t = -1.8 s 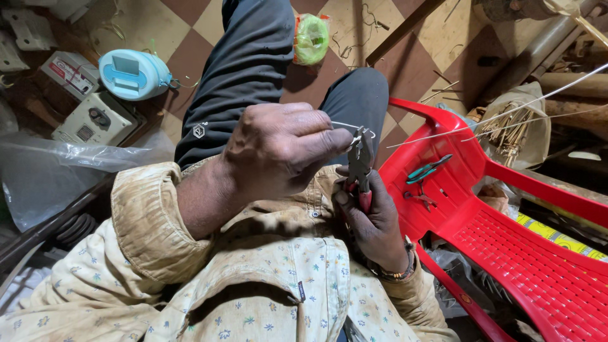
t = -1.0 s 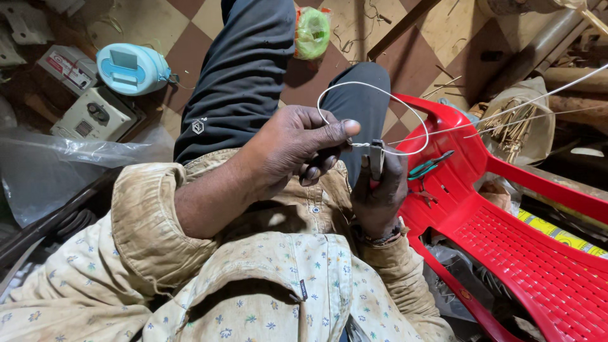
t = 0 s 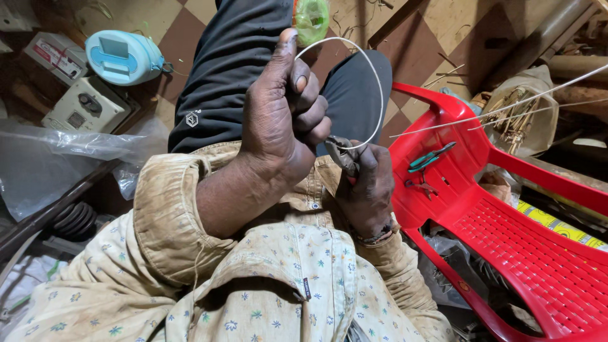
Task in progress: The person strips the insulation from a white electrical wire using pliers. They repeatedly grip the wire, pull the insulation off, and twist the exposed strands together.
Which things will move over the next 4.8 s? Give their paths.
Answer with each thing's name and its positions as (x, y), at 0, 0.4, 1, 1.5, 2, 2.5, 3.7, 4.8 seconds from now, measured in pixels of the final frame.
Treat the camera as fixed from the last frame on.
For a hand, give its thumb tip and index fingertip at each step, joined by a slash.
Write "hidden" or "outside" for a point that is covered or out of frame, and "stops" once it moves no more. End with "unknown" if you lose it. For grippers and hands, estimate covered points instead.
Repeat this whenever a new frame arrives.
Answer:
white wire loop: (351, 93) (353, 79) (366, 84) (393, 124) (377, 84) (379, 105) (378, 72) (362, 71)
red-handled pliers: (345, 161) (341, 164) (339, 162) (353, 192) (357, 165) (373, 153) (350, 155) (343, 149)
left hand: (281, 37)/(289, 88) (303, 43)/(306, 91) (328, 69)/(317, 110) (366, 154)/(313, 158) (294, 42)/(297, 87) (308, 57)/(316, 91) (316, 46)/(332, 90) (328, 74)/(329, 53)
right hand: (350, 163)/(355, 139) (324, 187)/(324, 162) (324, 194)/(322, 170) (329, 196)/(322, 185) (346, 157)/(353, 147) (368, 138)/(390, 119) (333, 157)/(340, 146) (333, 172)/(328, 141)

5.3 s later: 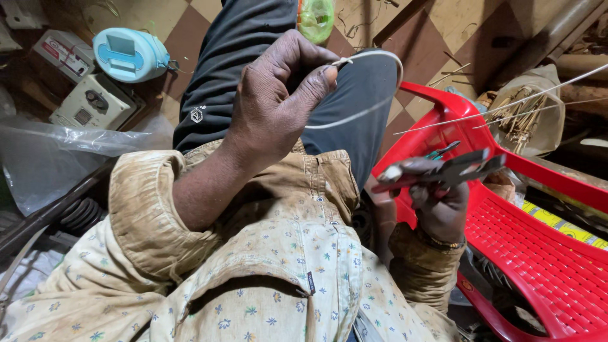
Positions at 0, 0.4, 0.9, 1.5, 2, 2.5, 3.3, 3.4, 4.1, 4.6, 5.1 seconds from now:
white wire loop: (356, 89) (369, 187) (357, 225) (353, 230) (375, 196) (384, 102) (350, 100) (344, 94) (361, 104) (370, 81) (392, 68)
red-handled pliers: (447, 172) (396, 145) (402, 167) (406, 175) (419, 151) (378, 185) (368, 172) (369, 173) (371, 178) (352, 177) (344, 175)
left hand: (338, 70)/(337, 65) (361, 133)/(368, 134) (367, 173)/(366, 179) (372, 180)/(366, 185) (373, 153)/(375, 154) (357, 113)/(349, 107) (345, 129)/(352, 112) (337, 133)/(357, 112) (333, 105)/(321, 83) (301, 18)/(327, 49) (331, 31)/(345, 74)
right hand: (409, 185)/(409, 163) (389, 139)/(395, 118) (403, 136)/(421, 118) (416, 136)/(424, 132) (404, 143)/(430, 114) (371, 212)/(358, 197) (359, 189)/(351, 177) (362, 191)/(350, 183) (380, 202)/(357, 202) (343, 200)/(338, 185) (337, 210)/(328, 179)

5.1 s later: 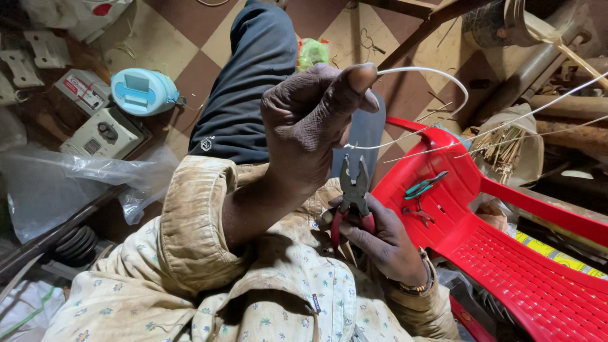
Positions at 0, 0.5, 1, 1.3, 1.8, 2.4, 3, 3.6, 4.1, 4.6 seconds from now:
white wire loop: (404, 107) (408, 104) (408, 106) (409, 106) (416, 104) (429, 144) (395, 104) (403, 76) (407, 100) (398, 113)
red-handled pliers: (353, 198) (351, 184) (348, 181) (349, 181) (352, 185) (352, 202) (354, 160) (347, 172) (355, 172) (345, 168)
left hand: (359, 80)/(365, 111) (367, 82)/(370, 110) (370, 91)/(374, 95) (376, 93)/(377, 106) (389, 108)/(394, 104) (405, 165)/(394, 160) (320, 63)/(331, 49) (346, 31)/(329, 85) (366, 54)/(372, 87) (351, 73)/(363, 98)
right hand: (347, 229)/(338, 201) (338, 211)/(337, 187) (337, 214)/(333, 185) (333, 208)/(334, 183) (333, 207)/(335, 187) (338, 211)/(333, 200) (334, 177)/(338, 166) (340, 202)/(332, 173) (347, 202)/(337, 173) (328, 188)/(325, 172)

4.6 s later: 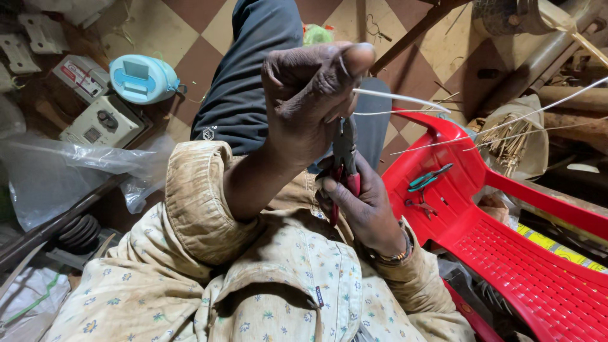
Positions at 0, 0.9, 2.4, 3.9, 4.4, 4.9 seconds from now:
white wire loop: (399, 105) (378, 69) (425, 135) (415, 131) (421, 142) (426, 159)
red-handled pliers: (344, 161) (356, 166) (363, 202) (365, 208) (366, 211) (366, 220)
left hand: (349, 63)/(362, 89) outside/(290, 62) (374, 36)/(348, 95) (368, 51)/(341, 109) (381, 65)/(366, 113) (392, 88)/(373, 121)
right hand: (327, 182)/(324, 165) (344, 190)/(340, 157) (360, 234)/(348, 200) (362, 238)/(346, 221) (363, 242)/(348, 221) (372, 253)/(354, 239)

